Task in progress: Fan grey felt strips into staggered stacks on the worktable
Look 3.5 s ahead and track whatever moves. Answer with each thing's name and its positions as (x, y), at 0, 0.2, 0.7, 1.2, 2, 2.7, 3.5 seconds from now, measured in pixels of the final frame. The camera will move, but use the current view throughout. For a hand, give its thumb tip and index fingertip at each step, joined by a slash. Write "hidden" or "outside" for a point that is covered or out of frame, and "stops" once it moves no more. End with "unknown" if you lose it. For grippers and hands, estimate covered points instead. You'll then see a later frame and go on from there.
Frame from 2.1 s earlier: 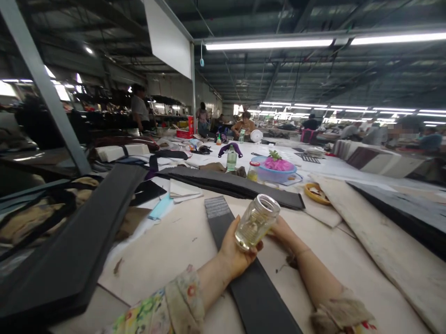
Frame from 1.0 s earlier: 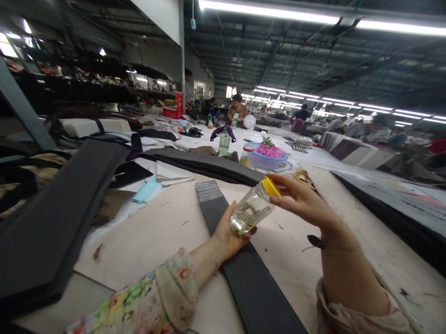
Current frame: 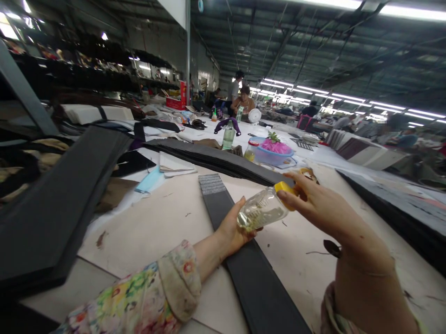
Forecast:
clear glass jar: (262, 210) (260, 209) (258, 208) (258, 209) (259, 209) (305, 185) (310, 184)
yellow jar lid: (284, 191) (282, 194) (284, 193) (294, 193) (293, 189) (324, 170) (319, 169)
left hand: (244, 198)/(260, 206) (243, 198)/(258, 205) (243, 198)/(259, 203) (245, 198)/(258, 204) (245, 198)/(256, 204) (278, 243)/(279, 237) (271, 238)/(280, 239)
right hand: (279, 193)/(282, 174) (282, 202)/(279, 171) (280, 205)/(277, 172) (279, 206)/(274, 174) (266, 185)/(268, 179) (311, 169)/(320, 165) (315, 177)/(323, 167)

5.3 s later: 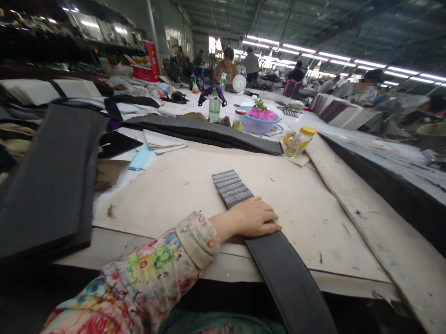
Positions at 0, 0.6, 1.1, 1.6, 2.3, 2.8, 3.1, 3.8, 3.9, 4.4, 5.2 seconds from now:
staggered stack of grey felt strips: (271, 250) (256, 250) stops
small yellow tool: hidden hidden (291, 299) (253, 242) hidden hidden hidden hidden hidden hidden hidden
left hand: (280, 231)/(279, 222) (283, 267)/(280, 260) (285, 250)/(295, 256) (248, 207)/(253, 202) (247, 214)/(248, 209) (262, 255)/(264, 248) (249, 229)/(249, 230) (241, 213)/(242, 212) (242, 213)/(242, 213) (261, 205)/(255, 212) (258, 218)/(261, 219)

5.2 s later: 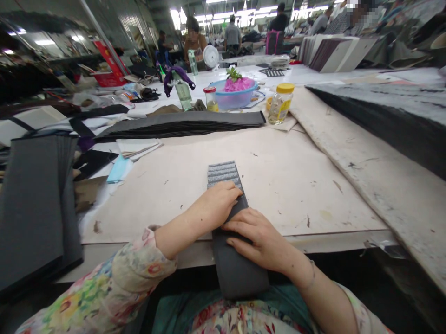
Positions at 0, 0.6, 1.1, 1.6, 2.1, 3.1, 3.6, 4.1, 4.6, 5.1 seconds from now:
left hand: (236, 200)/(241, 199) (235, 204)/(241, 200) (219, 211)/(222, 198) (220, 211)/(218, 207) (203, 214)/(210, 206) (226, 183)/(231, 181) (229, 193)/(236, 190) (234, 196)/(238, 198) (228, 199)/(233, 193) (218, 205)/(220, 194)
right hand: (230, 243)/(220, 231) (243, 209)/(237, 192) (231, 209)/(226, 194) (222, 210)/(218, 204) (226, 213)/(225, 200) (230, 210)/(227, 201) (231, 209)/(227, 203) (234, 210)/(229, 205) (233, 199)/(228, 180) (221, 202)/(217, 194)

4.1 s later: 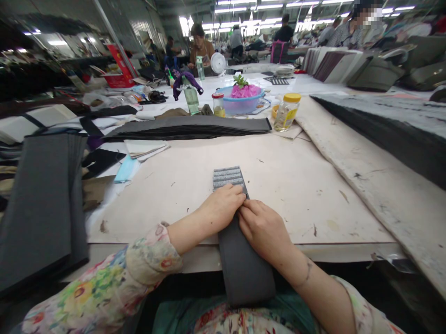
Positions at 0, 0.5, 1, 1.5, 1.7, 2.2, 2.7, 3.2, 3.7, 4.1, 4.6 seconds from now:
left hand: (241, 202)/(245, 204) (235, 204)/(240, 198) (225, 209)/(227, 198) (215, 213)/(222, 204) (209, 202)/(215, 198) (218, 190)/(216, 191) (241, 189)/(249, 182) (236, 192)/(241, 193) (232, 199)/(236, 193) (226, 202)/(225, 193) (215, 203)/(219, 201)
right hand: (242, 216)/(236, 210) (241, 204)/(236, 185) (229, 207)/(224, 198) (233, 210)/(233, 206) (234, 210)/(236, 207) (235, 210)/(236, 205) (236, 209)/(236, 203) (238, 209)/(236, 205) (238, 206)/(237, 207) (229, 198)/(226, 192) (226, 201)/(226, 200)

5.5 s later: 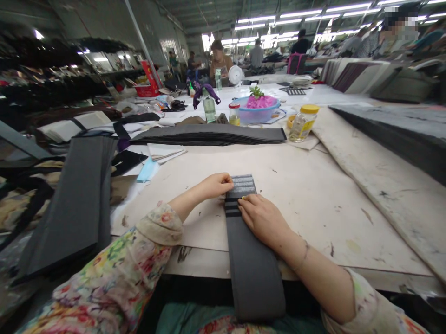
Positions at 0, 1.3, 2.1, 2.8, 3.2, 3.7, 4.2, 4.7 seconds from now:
left hand: (234, 186)/(234, 188) (246, 195)/(250, 197) (231, 197)/(235, 197) (220, 185)/(222, 186) (233, 181)/(232, 181) (248, 184)/(257, 177) (246, 188)/(251, 190) (236, 189)/(241, 187)
right hand: (241, 208)/(239, 207) (246, 207)/(245, 210) (237, 199)/(237, 196) (239, 198)/(241, 200) (238, 198)/(242, 201) (238, 200)/(242, 203) (241, 200)/(242, 201) (243, 197)/(242, 195)

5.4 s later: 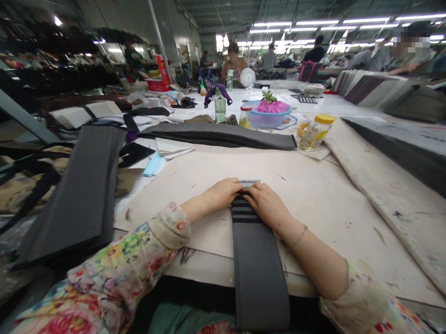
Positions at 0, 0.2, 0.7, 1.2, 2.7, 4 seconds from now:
left hand: (240, 194)/(244, 195) (239, 195)/(243, 196) (225, 190)/(232, 191) (236, 183)/(237, 184) (254, 187)/(259, 186) (242, 189)/(243, 191)
right hand: (245, 196)/(245, 193) (246, 196)/(247, 199) (248, 196)/(253, 201) (250, 196)/(253, 200) (254, 197)/(251, 199) (246, 192)/(246, 189)

